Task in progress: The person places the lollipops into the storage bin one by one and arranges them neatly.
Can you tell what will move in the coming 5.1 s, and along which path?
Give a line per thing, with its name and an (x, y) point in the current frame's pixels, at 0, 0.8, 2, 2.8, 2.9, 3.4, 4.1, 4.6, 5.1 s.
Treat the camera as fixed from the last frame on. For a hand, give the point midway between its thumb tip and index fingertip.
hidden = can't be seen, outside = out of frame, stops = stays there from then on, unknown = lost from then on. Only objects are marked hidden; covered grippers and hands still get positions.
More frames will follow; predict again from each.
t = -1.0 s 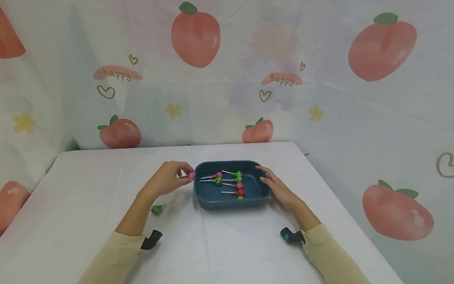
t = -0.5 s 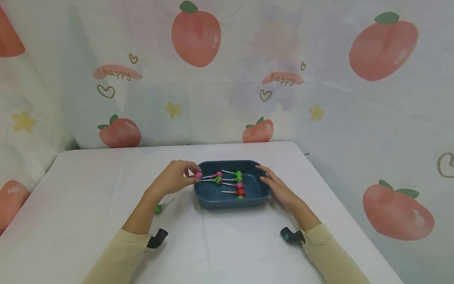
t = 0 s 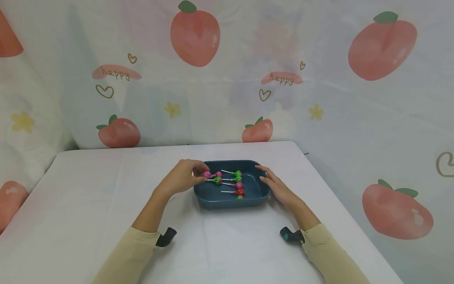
pink lollipop: (206, 175) (220, 178) (221, 182) (219, 183) stops
left hand: (216, 175) (231, 179) (231, 183) (229, 184) stops

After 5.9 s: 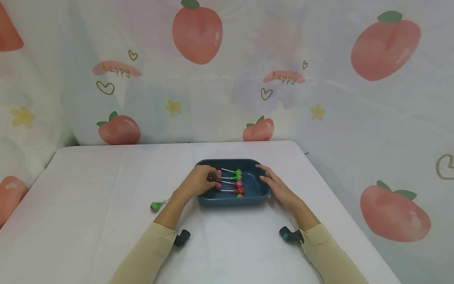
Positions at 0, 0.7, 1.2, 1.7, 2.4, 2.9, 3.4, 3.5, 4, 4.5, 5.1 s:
green lollipop: (157, 206) (157, 206) (157, 206) (157, 206) (157, 206) (152, 205) (152, 206) (152, 206) (155, 205) (155, 201) (158, 193)
left hand: (226, 182) (211, 173) (199, 177) (192, 184) (168, 195) (162, 205) (163, 208) (163, 208) (166, 208) (167, 203) (170, 195)

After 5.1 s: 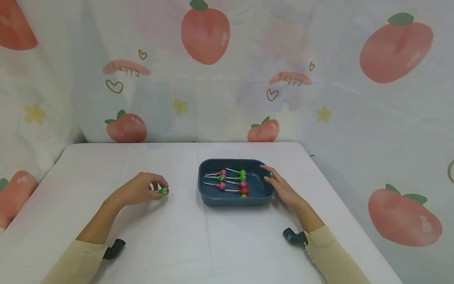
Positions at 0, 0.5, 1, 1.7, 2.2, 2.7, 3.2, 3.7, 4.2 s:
green lollipop: (163, 191) (165, 185) (172, 180) (184, 177) (196, 177) (209, 178) (217, 180) (222, 181) (224, 184)
left hand: (175, 193) (176, 187) (184, 183) (196, 179) (208, 178) (221, 179) (228, 181) (234, 183) (235, 187)

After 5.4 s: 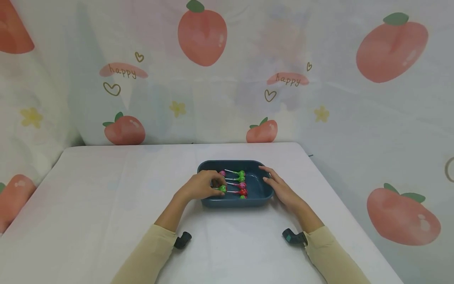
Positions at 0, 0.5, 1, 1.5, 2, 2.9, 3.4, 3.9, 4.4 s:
left hand: (232, 190) (232, 193) (231, 193) (231, 193) (230, 193) (232, 191) (231, 188) (228, 185) (213, 181)

